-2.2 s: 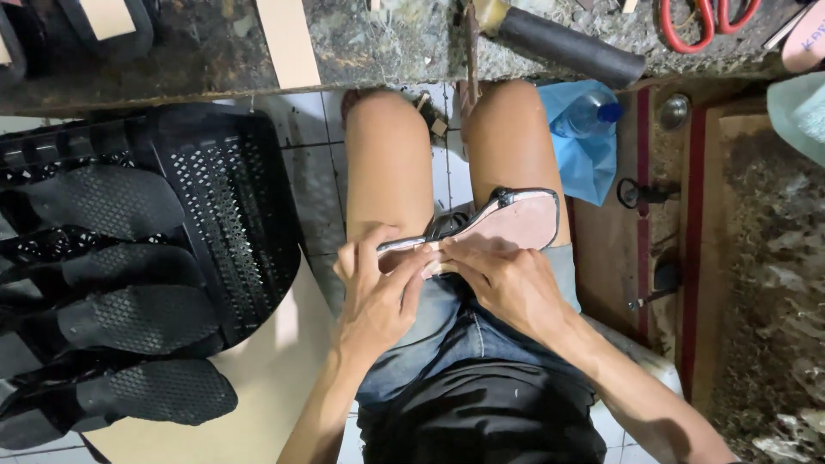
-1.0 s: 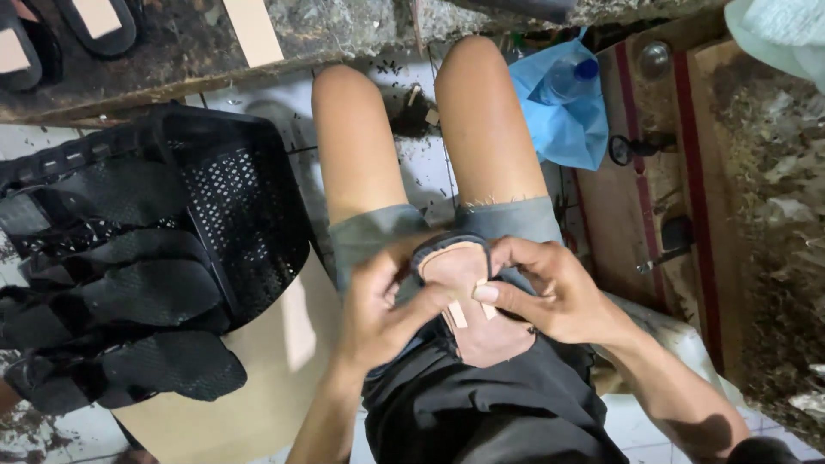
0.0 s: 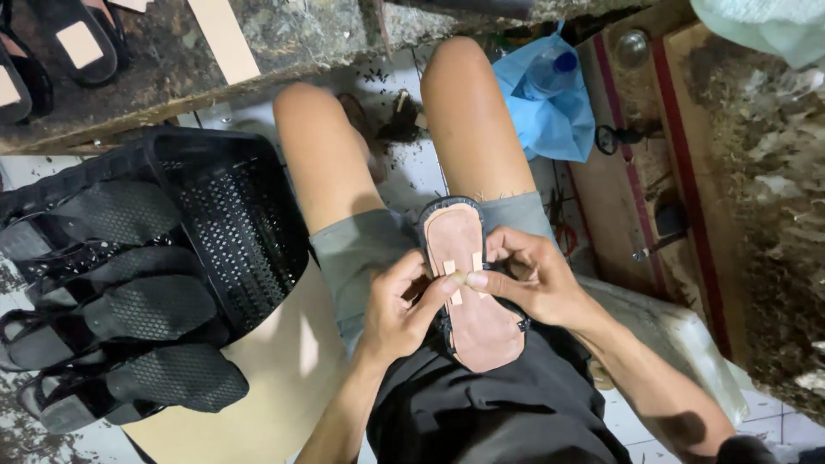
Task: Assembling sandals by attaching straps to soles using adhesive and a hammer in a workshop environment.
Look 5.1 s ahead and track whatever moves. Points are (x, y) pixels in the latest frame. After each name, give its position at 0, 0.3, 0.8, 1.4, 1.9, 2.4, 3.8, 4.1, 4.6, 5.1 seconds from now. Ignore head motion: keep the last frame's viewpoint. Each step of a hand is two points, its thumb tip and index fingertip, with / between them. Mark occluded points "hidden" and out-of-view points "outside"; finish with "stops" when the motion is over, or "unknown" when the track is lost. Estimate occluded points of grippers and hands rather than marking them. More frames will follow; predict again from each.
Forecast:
black strappy sandal upper with pink underside: (469, 287) (482, 289) (551, 292) outside outside outside (443, 257) (441, 251) (454, 254) (457, 254)
black block-heel outsole: hidden hidden hidden outside outside outside (504, 337) (483, 341) (480, 333) (482, 327)
left hand: (457, 281)/(447, 281) (469, 278)/(460, 279) (542, 255)/(533, 261) outside outside outside (404, 234)/(437, 201) (410, 260)/(446, 242) (412, 267)/(459, 237) (418, 269)/(462, 239)
right hand: (476, 278)/(477, 263) (491, 263)/(493, 267) (570, 260)/(565, 261) outside outside outside (510, 322)/(521, 246) (495, 328)/(504, 254) (497, 328)/(508, 256) (497, 329)/(508, 260)

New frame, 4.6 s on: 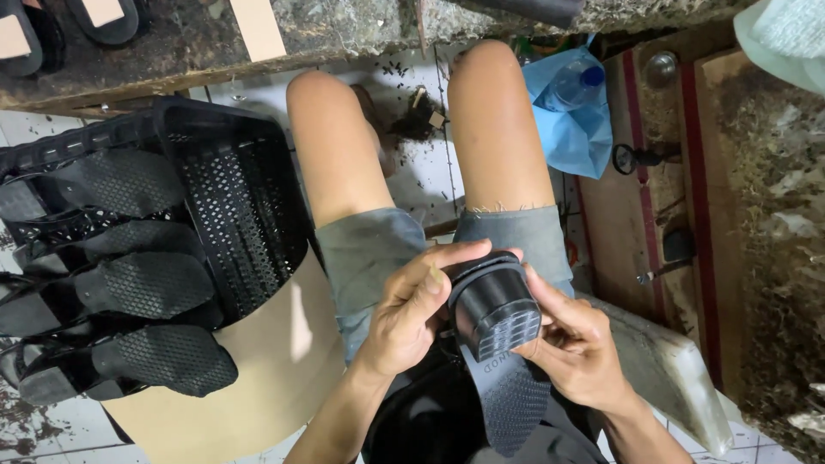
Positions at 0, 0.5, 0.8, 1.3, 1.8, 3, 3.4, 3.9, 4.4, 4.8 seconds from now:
black strappy sandal upper with pink underside: (474, 264) (478, 264) (478, 263) (474, 267) (445, 327) (479, 260) (490, 252) (498, 257) (500, 276) (502, 254)
black block-heel outsole: (503, 351) (505, 346) (507, 344) (509, 346) (504, 347) (499, 292) (495, 296) (504, 296) (504, 309) (509, 292)
left hand: (438, 276)/(486, 249) (444, 279)/(489, 251) (444, 279)/(488, 251) (444, 284)/(494, 253) (513, 343)/(485, 246) (401, 300)/(386, 262) (464, 352)/(457, 288) (473, 326)/(467, 291) (480, 324)/(475, 292) (492, 320)/(477, 297)
right hand: (508, 341)/(526, 270) (508, 342)/(527, 274) (508, 342)/(529, 272) (510, 340)/(532, 268) (507, 349)/(530, 272) (567, 330)/(529, 237) (548, 319)/(544, 307) (510, 304)/(528, 295) (521, 293)/(529, 296) (512, 301)/(529, 294)

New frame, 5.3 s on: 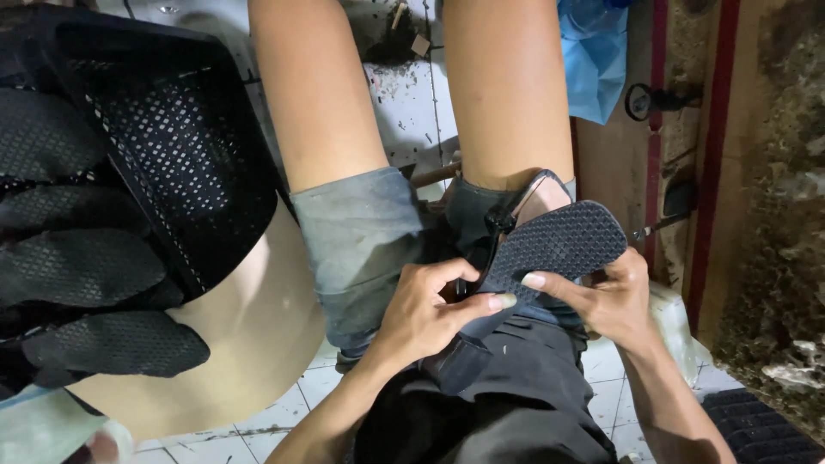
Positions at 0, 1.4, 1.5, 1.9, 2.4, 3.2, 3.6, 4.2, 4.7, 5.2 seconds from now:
black strappy sandal upper with pink underside: (518, 217) (491, 261) (478, 270) (442, 290) (442, 285) (430, 291) (443, 342) hidden hidden (511, 278)
black block-heel outsole: (526, 273) (482, 330) (466, 342) (440, 355) (439, 352) (434, 369) (461, 403) (507, 393) (492, 336) (454, 310)
left hand: (506, 301)/(485, 288) (460, 315)/(429, 282) (435, 321)/(431, 300) (385, 337)/(384, 321) (400, 331)/(387, 319) (396, 321)/(379, 325) (411, 368)/(418, 318) (509, 340)/(513, 316) (457, 282)/(459, 274) (405, 261)/(410, 264)
right hand: (521, 271)/(551, 267) (503, 312)/(523, 284) (491, 332)/(512, 299) (487, 330)/(510, 305) (478, 322)/(503, 292) (469, 319)/(485, 305) (499, 381)/(522, 362) (549, 333)/(535, 331) (548, 271)/(525, 249) (482, 296)/(488, 252)

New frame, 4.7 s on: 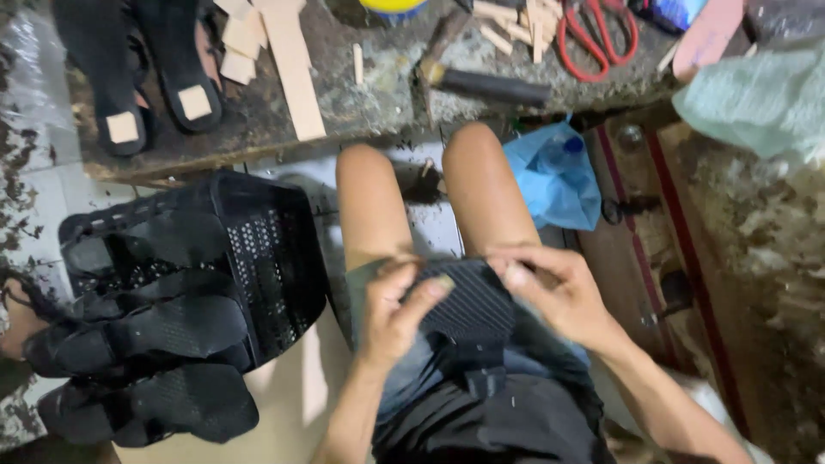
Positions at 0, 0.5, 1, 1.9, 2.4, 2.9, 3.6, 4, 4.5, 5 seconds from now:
black strappy sandal upper with pink underside: hidden (485, 291) (470, 279) (448, 262) (438, 254) (445, 245) (450, 240) (467, 239) (475, 237) (474, 237)
black block-heel outsole: (470, 320) (449, 314) (471, 301) (416, 276) (439, 271) (445, 263) (452, 256) (473, 250) (483, 248) (487, 249)
left hand: (445, 282)/(448, 282) (417, 281)/(420, 286) (427, 268)/(434, 268) (397, 299)/(400, 321) (441, 276)/(424, 257) (454, 264)/(440, 249) (453, 256)/(435, 255) (466, 253)/(455, 236) (484, 250)/(470, 236) (482, 244)/(472, 241)
right hand: (497, 270)/(484, 261) (467, 302)/(468, 273) (494, 262)/(496, 252) (455, 334)/(475, 239) (465, 264)/(461, 247) (463, 254)/(464, 263) (464, 251)/(467, 256) (486, 252)/(493, 247) (508, 271)/(530, 235) (512, 272)/(528, 241)

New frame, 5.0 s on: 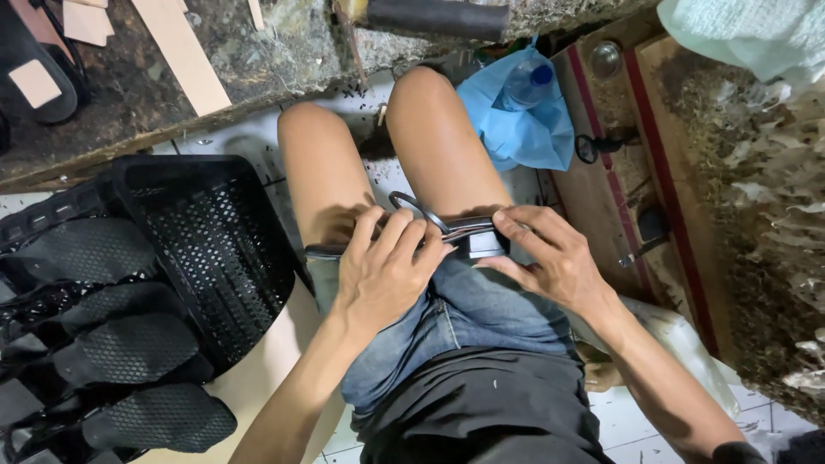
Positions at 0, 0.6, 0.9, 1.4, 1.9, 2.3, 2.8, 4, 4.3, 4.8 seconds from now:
black strappy sandal upper with pink underside: (432, 226) (427, 228) (426, 225) (424, 232) (422, 235) (422, 232) (407, 226) (447, 183) (442, 178) (437, 184)
black block-heel outsole: (449, 237) (443, 238) (442, 238) (435, 246) (428, 254) (425, 253) (417, 246) (498, 180) (495, 173) (508, 178)
left hand: (441, 237)/(429, 233) (429, 233)/(427, 237) (426, 233)/(426, 234) (426, 244)/(426, 247) (428, 243)/(424, 244) (423, 241)/(422, 243) (426, 244)/(422, 240) (463, 365)/(411, 328) (464, 386)/(387, 302) (484, 362)/(394, 311)
right hand: (481, 257)/(496, 221) (476, 256)/(484, 218) (473, 255)/(473, 219) (468, 265)/(462, 229) (464, 269)/(461, 227) (457, 271)/(453, 225) (457, 264)/(457, 224) (498, 309)/(484, 253) (506, 299)/(498, 253) (498, 311)/(493, 258)

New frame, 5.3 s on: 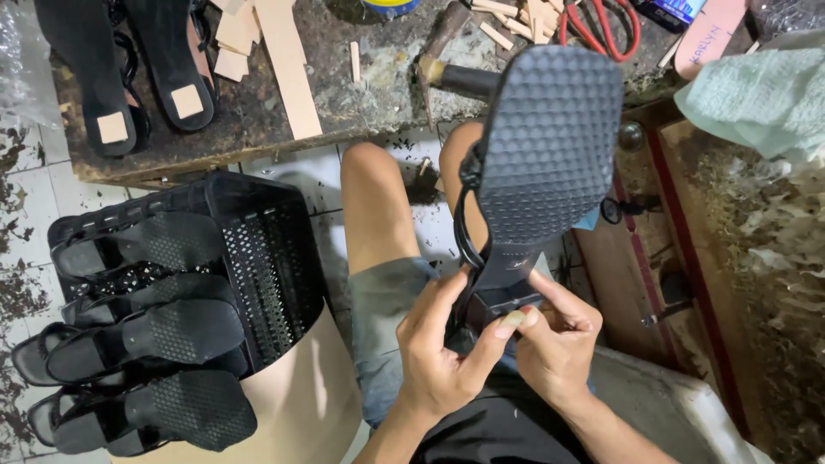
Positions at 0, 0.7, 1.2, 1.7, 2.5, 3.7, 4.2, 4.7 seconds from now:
black strappy sandal upper with pink underside: (472, 206) (442, 250) (453, 264) (502, 255) hidden (501, 260) (481, 207) (466, 228)
black block-heel outsole: (532, 200) (486, 229) (503, 251) (454, 271) (458, 287) (448, 274) (454, 243) (437, 261)
left hand: (506, 319)/(467, 274) (477, 317)/(472, 307) (477, 311)/(468, 333) (454, 294)/(428, 312) (459, 295)/(455, 289) (448, 295)/(407, 328) (106, 401)/(54, 381) unknown
right hand: (520, 310)/(531, 271) (520, 292)/(506, 289) (524, 309)/(523, 317) (496, 319)/(499, 328) (484, 303)/(498, 311) (483, 286)/(497, 279) (494, 273)/(517, 256) (482, 284)/(500, 260)

